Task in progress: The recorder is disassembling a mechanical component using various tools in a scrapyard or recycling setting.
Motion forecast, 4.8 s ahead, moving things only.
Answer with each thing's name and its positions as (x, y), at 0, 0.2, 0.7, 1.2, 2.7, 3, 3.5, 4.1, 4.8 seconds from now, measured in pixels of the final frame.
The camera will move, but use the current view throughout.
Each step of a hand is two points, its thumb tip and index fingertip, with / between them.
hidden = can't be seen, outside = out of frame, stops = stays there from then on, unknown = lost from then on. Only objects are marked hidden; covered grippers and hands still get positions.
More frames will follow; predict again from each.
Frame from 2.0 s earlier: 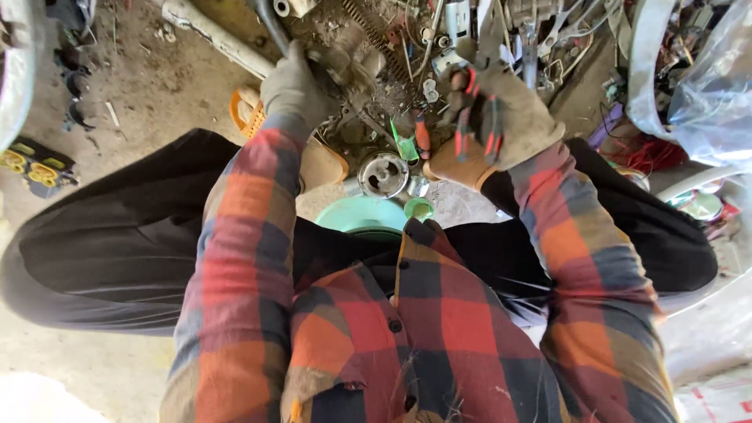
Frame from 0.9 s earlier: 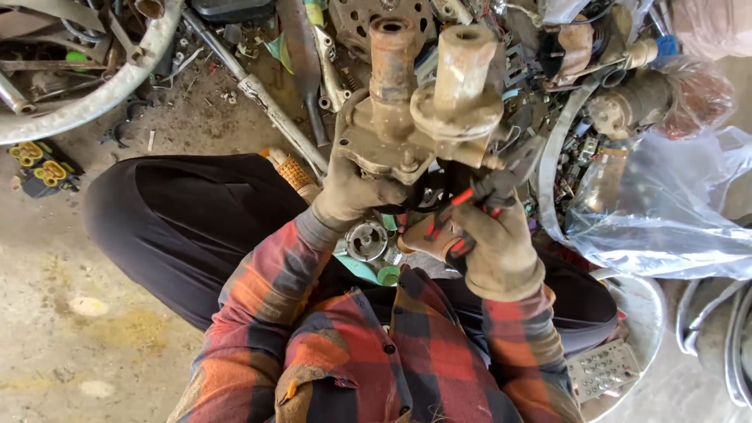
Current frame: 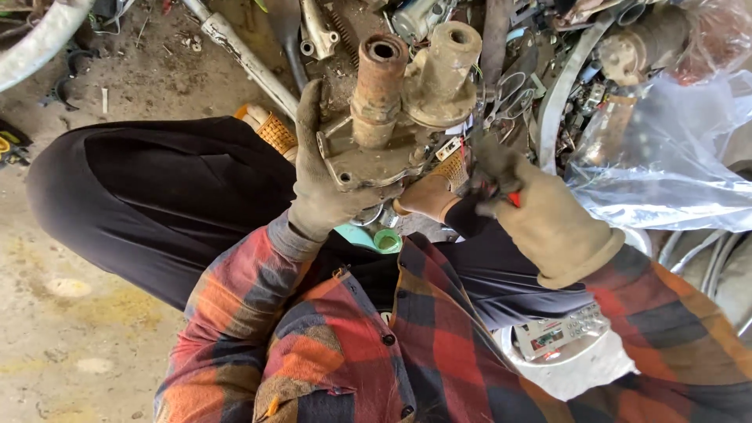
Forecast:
rusty metal pump assembly: (394, 123) (385, 122) (375, 117) (389, 121) (379, 117) (370, 111) (366, 116) (370, 118) (382, 189)
red and black pliers: (493, 182) (466, 163) (440, 147) (426, 155) (473, 233) (444, 245) (475, 214) (456, 168) (447, 219)
left hand: (396, 189)/(315, 81) (397, 177)/(302, 96) (389, 157)/(294, 102) (395, 157)/(322, 101) (375, 177)/(332, 81) (364, 182)/(327, 88) (369, 182)/(318, 81) (398, 176)/(301, 87) (378, 217)/(343, 164)
right hand: (491, 195)/(480, 164) (494, 186)/(478, 135) (452, 174)/(462, 109) (402, 195)/(428, 148) (470, 243)/(460, 230) (446, 268)/(432, 257) (459, 237)/(447, 227) (478, 192)/(476, 125) (457, 216)/(463, 192)

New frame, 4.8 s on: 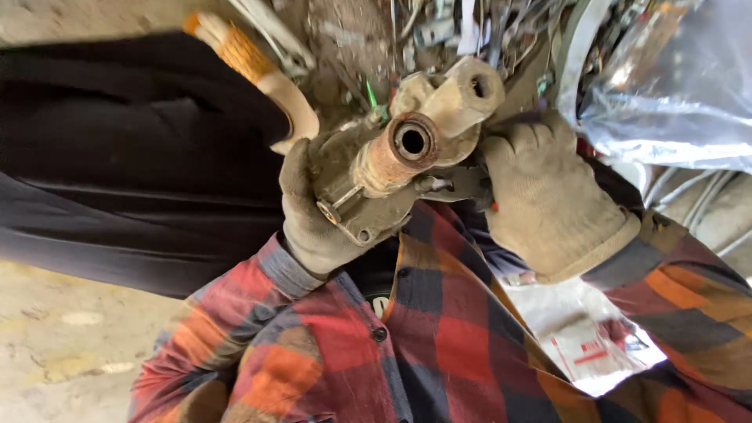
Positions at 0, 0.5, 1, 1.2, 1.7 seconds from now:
rusty metal pump assembly: (394, 153) (401, 151) (401, 130) (402, 100) (375, 21)
red and black pliers: (470, 188) (459, 195) (454, 175) (452, 146) (399, 83)
left hand: (387, 192)/(341, 116) (337, 142)/(375, 124) (400, 180)/(343, 97) (410, 145)/(351, 55) (373, 56)/outside
right hand: (482, 185)/(494, 157) (479, 208)/(484, 174) (472, 194)/(477, 161) (469, 168)/(473, 136) (416, 127)/(415, 111)

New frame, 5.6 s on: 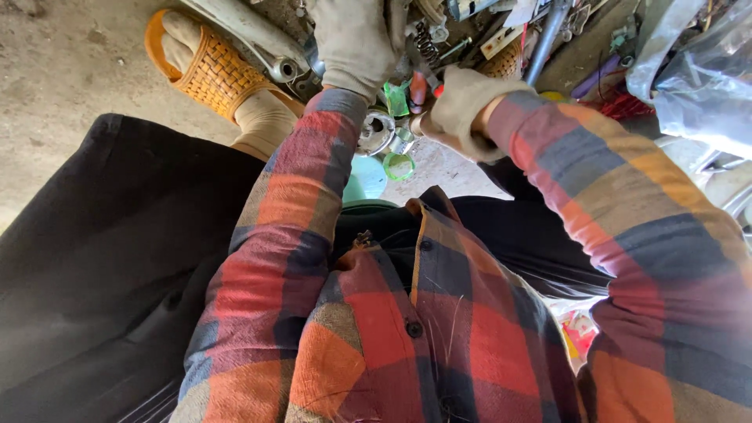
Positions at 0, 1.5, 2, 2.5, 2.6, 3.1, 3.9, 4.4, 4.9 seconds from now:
rusty metal pump assembly: (411, 18) hidden hidden (392, 30) (396, 33) (393, 29) (387, 38) (389, 43) (382, 24)
red and black pliers: (432, 82) (428, 84) (411, 79) (463, 135) (499, 116) (497, 133) (441, 128) (434, 126) (458, 121)
right hand: (433, 137)/(451, 126) (431, 134)/(442, 114) (412, 108)/(425, 85) (454, 137)/(448, 126) (486, 133)/(478, 128) (478, 151)/(464, 148) (420, 179)/(410, 171) (441, 195)/(405, 159) (445, 154)/(431, 140)

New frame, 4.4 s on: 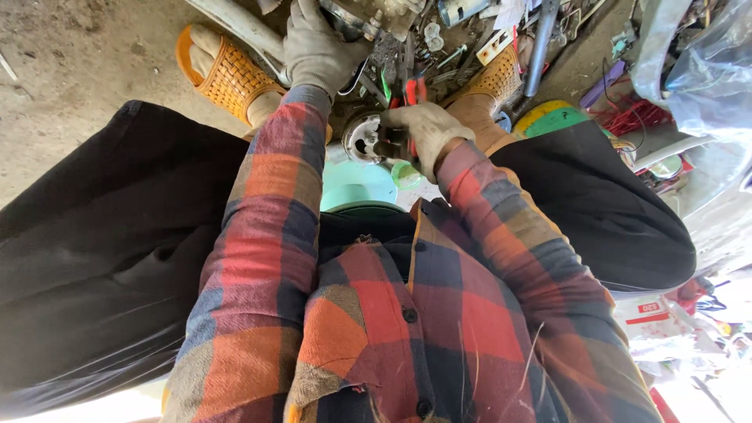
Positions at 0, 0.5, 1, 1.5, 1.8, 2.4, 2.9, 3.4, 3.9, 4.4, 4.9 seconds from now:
rusty metal pump assembly: (370, 16) outside outside outside (365, 9) (360, 7) (357, 8) (359, 5) (359, 6) (353, 15) (356, 21)
red and black pliers: (411, 92) (429, 81) (470, 62) (448, 58) (436, 86) (407, 85) (393, 84) (382, 93) (384, 98) (393, 91) (405, 86)
left hand: (366, 44)/outside (367, 38)/outside (354, 57)/outside (354, 66)/outside (315, 32)/outside (360, 61)/outside (362, 59)/outside (352, 57)/outside (340, 46)/outside (355, 57)/outside (354, 68)/outside
right hand: (420, 161)/(384, 125) (418, 114)/(405, 102) (430, 90)/(427, 76) (426, 84)/(429, 76) (441, 147)/(415, 113) (419, 144)/(411, 120) (399, 136)/(404, 112) (375, 138)/(375, 125) (379, 143)/(384, 121) (388, 112)/(397, 77) (414, 104)/(419, 76)

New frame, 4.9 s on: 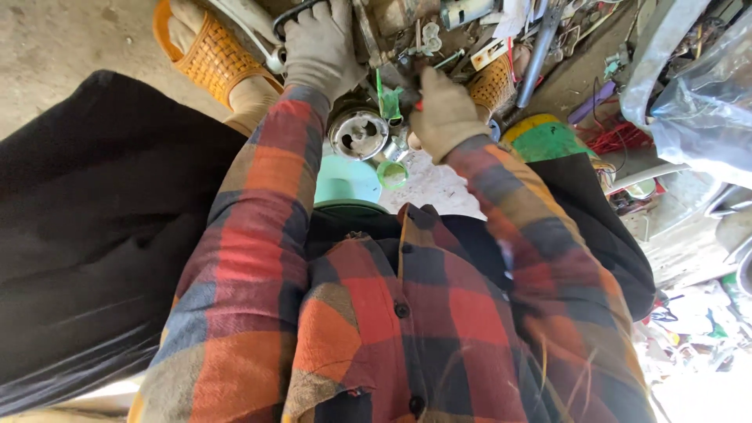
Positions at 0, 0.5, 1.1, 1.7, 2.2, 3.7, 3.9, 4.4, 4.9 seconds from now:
red and black pliers: (411, 94) (390, 112) (378, 102) (392, 99) (375, 101) (379, 96) (378, 89) (386, 103) (380, 111)
left hand: (360, 67)/outside (346, 40)/outside (346, 31)/outside (347, 36)/outside (345, 41)/outside (343, 54)/(344, 8) (352, 59)/(341, 9) (348, 62)/(342, 0) (347, 45)/outside
right hand: (418, 113)/(426, 86) (416, 141)/(400, 137) (392, 142)/(406, 138) (412, 142)/(416, 122) (397, 142)/(394, 131) (373, 100)/(373, 77) (373, 111)/(372, 80) (377, 130)/(400, 84) (374, 137)/(388, 113)

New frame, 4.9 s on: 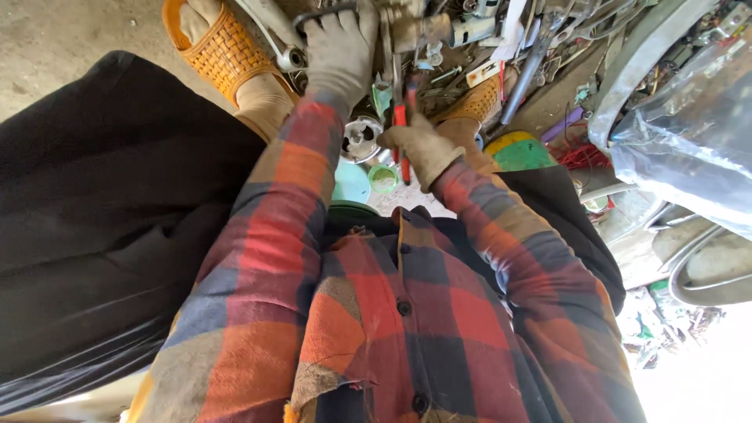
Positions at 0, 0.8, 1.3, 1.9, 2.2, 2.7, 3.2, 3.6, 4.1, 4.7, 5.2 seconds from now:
rusty metal pump assembly: (390, 26) (393, 37) (391, 40) (388, 42) (389, 35) outside outside outside outside outside outside
red and black pliers: (399, 114) (399, 116) (401, 112) (422, 136) (518, 96) outside stops
metal-handled hammer: (525, 76) (525, 76) (525, 76) (525, 76) (525, 76) (525, 76) (537, 86) (530, 118) (448, 104) (433, 94) (411, 114)
right hand: (383, 140)/(395, 120) (390, 132)/(403, 105) (390, 116)/(396, 92) (435, 172)/(423, 145) (511, 108)/(505, 113) (596, 53)/(605, 47) (525, 97)/(537, 90) (507, 121)/(503, 111) (417, 131)/(423, 125) (412, 135)/(423, 124) (407, 141)/(415, 141)

